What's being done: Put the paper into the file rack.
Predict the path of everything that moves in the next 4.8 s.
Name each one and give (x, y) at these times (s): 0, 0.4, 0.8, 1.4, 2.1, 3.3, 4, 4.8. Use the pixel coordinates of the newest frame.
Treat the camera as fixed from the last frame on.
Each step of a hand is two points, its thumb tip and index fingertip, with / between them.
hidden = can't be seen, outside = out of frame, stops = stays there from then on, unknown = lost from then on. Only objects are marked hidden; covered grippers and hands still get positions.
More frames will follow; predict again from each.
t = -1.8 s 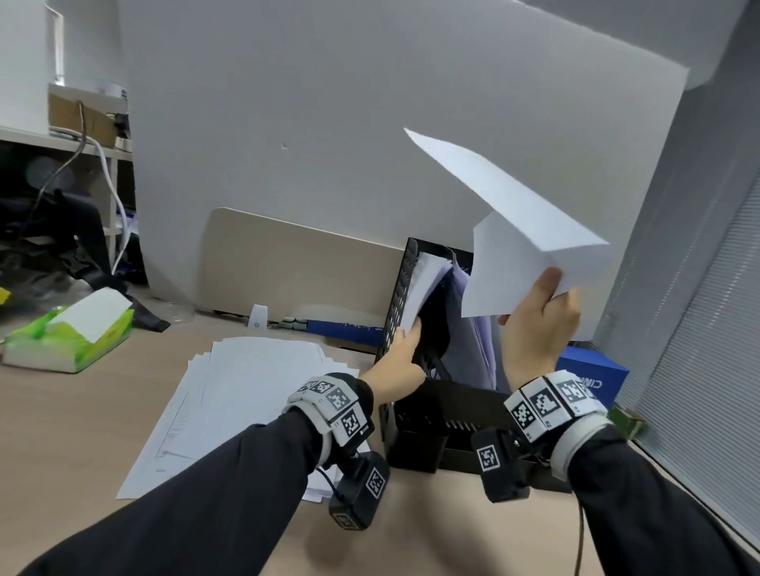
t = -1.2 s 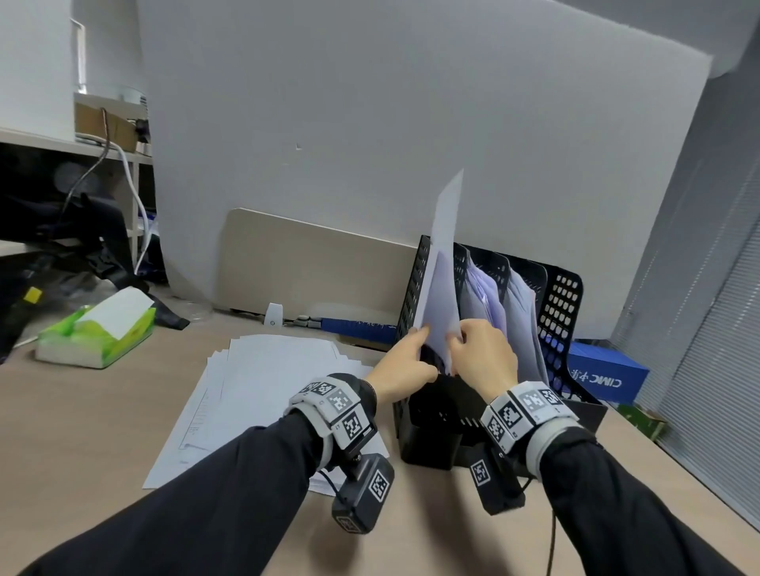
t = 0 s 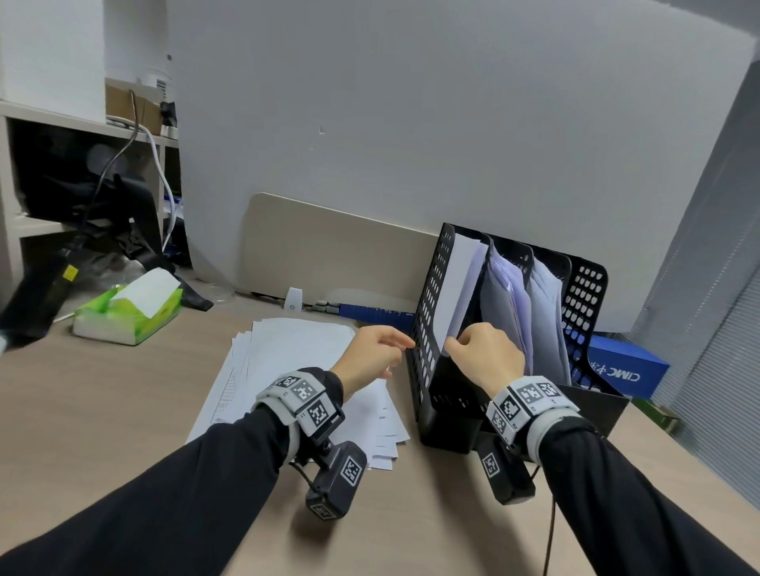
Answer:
blank white sheet: (303, 353) (303, 353) (303, 353) (303, 353) (349, 366) (325, 358) (356, 362) (377, 316)
left hand: (390, 359)/(415, 348) (365, 364)/(380, 362) (335, 374)/(341, 376) (327, 377)/(339, 374) (356, 371)/(356, 378) (331, 330)/(339, 347) (344, 330)/(368, 343) (327, 337)/(347, 342)
right hand: (449, 339)/(463, 359) (425, 323)/(428, 350) (368, 384)/(376, 386) (382, 386)/(380, 387) (359, 393)/(346, 385) (343, 400)/(326, 392) (375, 353)/(361, 369) (414, 322)/(406, 344)

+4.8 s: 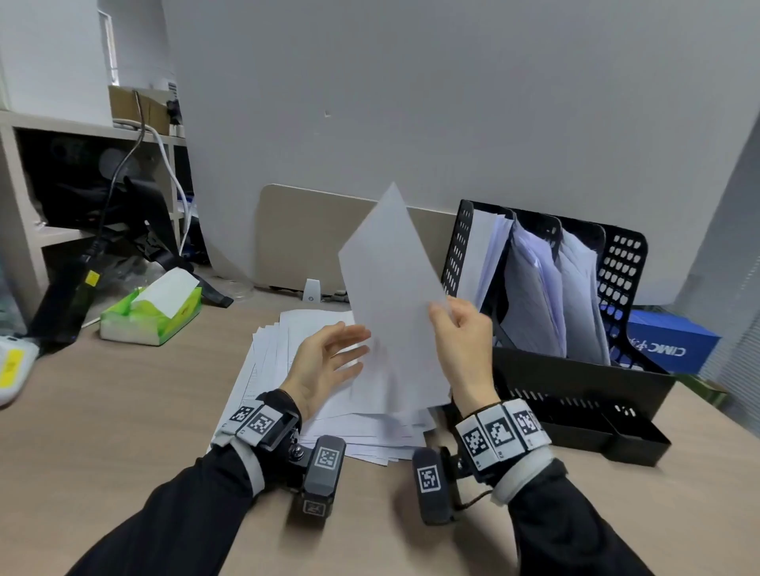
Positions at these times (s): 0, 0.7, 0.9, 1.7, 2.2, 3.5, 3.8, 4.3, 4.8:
blank white sheet: (394, 303) (621, 139) (615, 180) (489, 266) (488, 262) hidden hidden hidden hidden
bunch of printed forms: (309, 333) (309, 333) (309, 333) (309, 333) (309, 333) (362, 318) (374, 336) (368, 329) (343, 361)
left hand: (344, 328)/(365, 331) (499, 323)/(498, 276) (494, 319)/(478, 271) (468, 325)/(491, 296) (394, 420)/(376, 384) (340, 377)/(342, 364) (325, 360)/(321, 367) (306, 356)/(305, 355) (290, 374)/(290, 367)
right hand: (434, 307)/(426, 330) (663, 200)/(652, 241) (705, 202)/(674, 214) (484, 301)/(487, 321) (487, 305)/(488, 323) (388, 345)/(397, 364) (420, 363)/(423, 361) (417, 362)/(427, 358) (394, 374)/(393, 373)

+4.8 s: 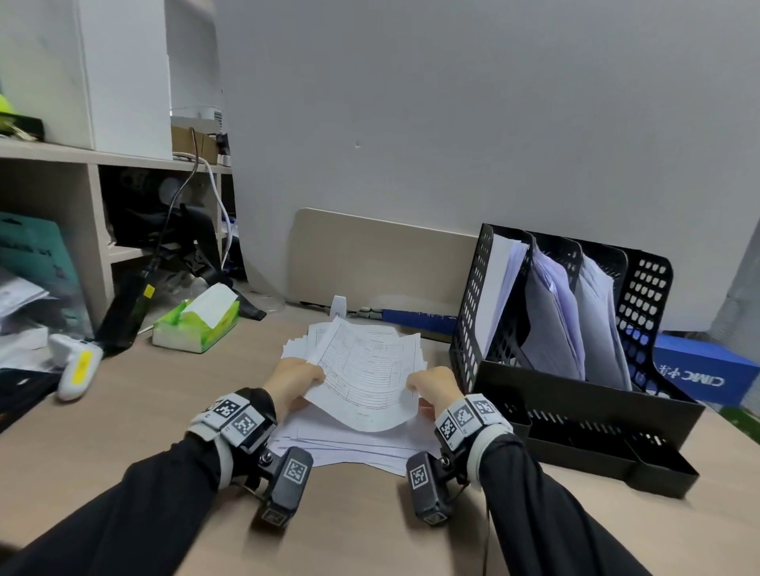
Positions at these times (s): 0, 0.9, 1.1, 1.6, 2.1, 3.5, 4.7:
bunch of printed forms: (366, 374) (355, 380) (352, 372) (371, 330) (336, 355) (370, 323) (588, 284)
left hand: (317, 385)/(317, 378) (322, 385)/(324, 383) (322, 382)/(321, 379) (334, 368)/(336, 355) (264, 368)/(274, 361) (325, 348)/(327, 336) (409, 305)/(406, 298)
right hand: (414, 389)/(413, 388) (417, 390)/(418, 390) (421, 381)/(418, 386) (426, 342)/(423, 357) (451, 378)/(436, 377) (431, 390)/(425, 375) (536, 305)/(526, 318)

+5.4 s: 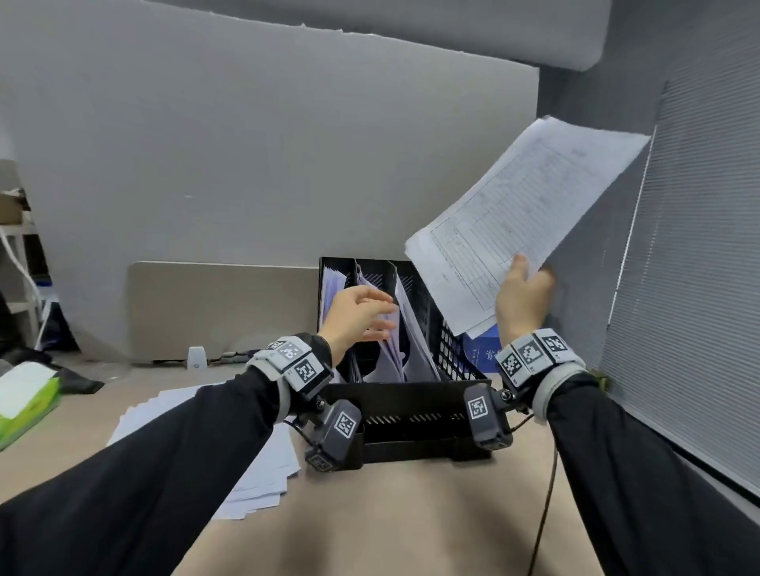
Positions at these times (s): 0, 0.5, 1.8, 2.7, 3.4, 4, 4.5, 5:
bunch of printed forms: (511, 220) (417, 288) (398, 301) (412, 280) (402, 315) (401, 309) (386, 338) (386, 338)
left hand: (388, 308)/(391, 306) (407, 351)/(416, 325) (378, 383)/(390, 371) (377, 384)/(393, 376) (377, 384)/(394, 377) (371, 354)/(389, 330) (355, 347)/(359, 314) (242, 405)/(247, 409)
right hand: (525, 254)/(512, 267) (439, 317)/(433, 321) (422, 363)/(424, 361) (416, 314)/(422, 330) (410, 362)/(412, 365) (398, 365)/(405, 366) (379, 336)/(403, 316) (287, 366)/(288, 391)

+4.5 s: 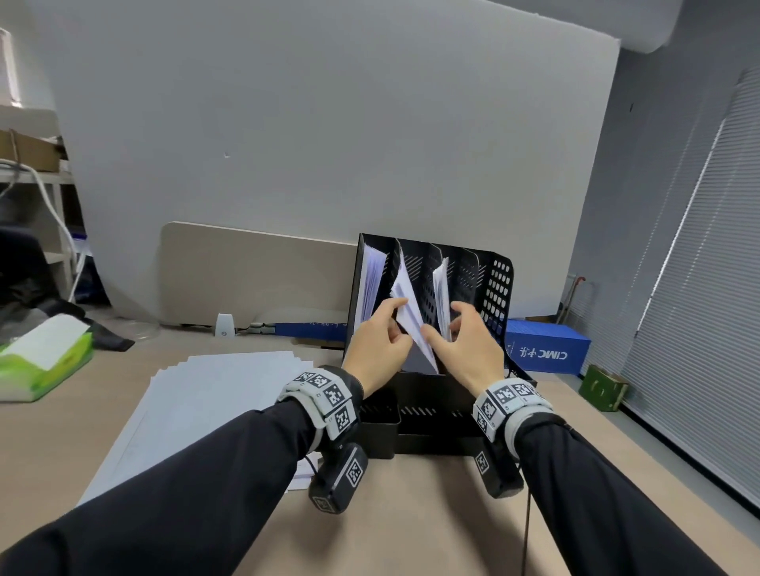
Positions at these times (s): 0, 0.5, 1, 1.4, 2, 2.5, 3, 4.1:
blank white sheet: (226, 392) (226, 392) (226, 392) (234, 398) (241, 380) (236, 381) (271, 412) (417, 208)
sheet with printed text: hidden hidden hidden hidden (257, 398) (267, 398) (202, 380) (202, 380)
left hand: (401, 333)/(408, 298) (277, 381)/(283, 385) (228, 411)/(235, 412) (229, 402)/(236, 399) (255, 408)/(263, 406) (226, 408)/(231, 397) (266, 375)/(287, 392) (353, 332)/(365, 325)
right hand: (426, 324)/(452, 305) (329, 347)/(329, 372) (300, 404)/(305, 405) (299, 411)/(301, 410) (254, 423)/(247, 417) (294, 394)/(297, 396) (283, 381)/(279, 401) (425, 266)/(424, 252)

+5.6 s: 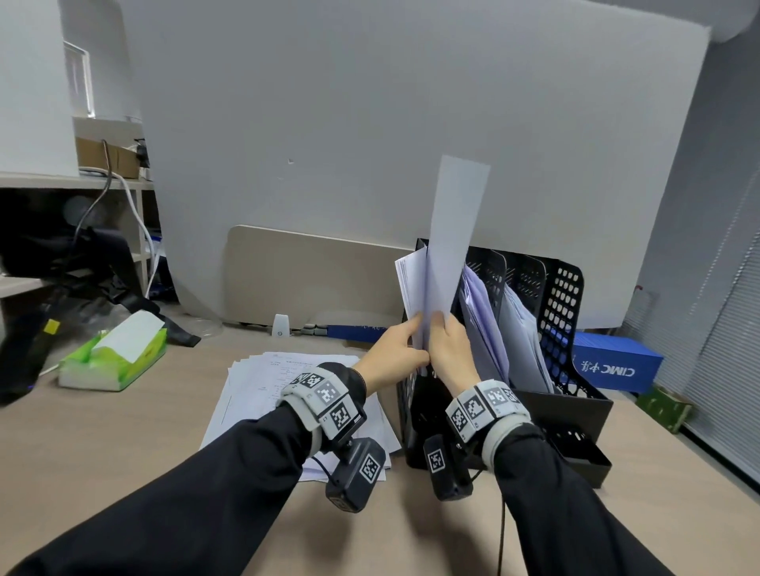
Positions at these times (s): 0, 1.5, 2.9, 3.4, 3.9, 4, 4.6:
blank white sheet: (451, 243) (431, 296) (431, 296) (431, 296) (431, 296) (431, 296) hidden
sheet with printed text: (273, 386) (305, 401) (322, 314) (428, 252) (626, 171) (627, 209) (465, 271)
left hand: (424, 360)/(416, 312) (304, 400)/(309, 399) (324, 341)/(327, 335) (377, 310)/(392, 300) (495, 362)/(519, 339) (511, 369)/(514, 336) (486, 338)/(491, 330)
right hand: (435, 318)/(423, 328) (343, 421)/(340, 418) (370, 350)/(359, 343) (487, 294)/(487, 295) (627, 253)/(624, 260) (614, 260)/(613, 271) (504, 319)/(502, 319)

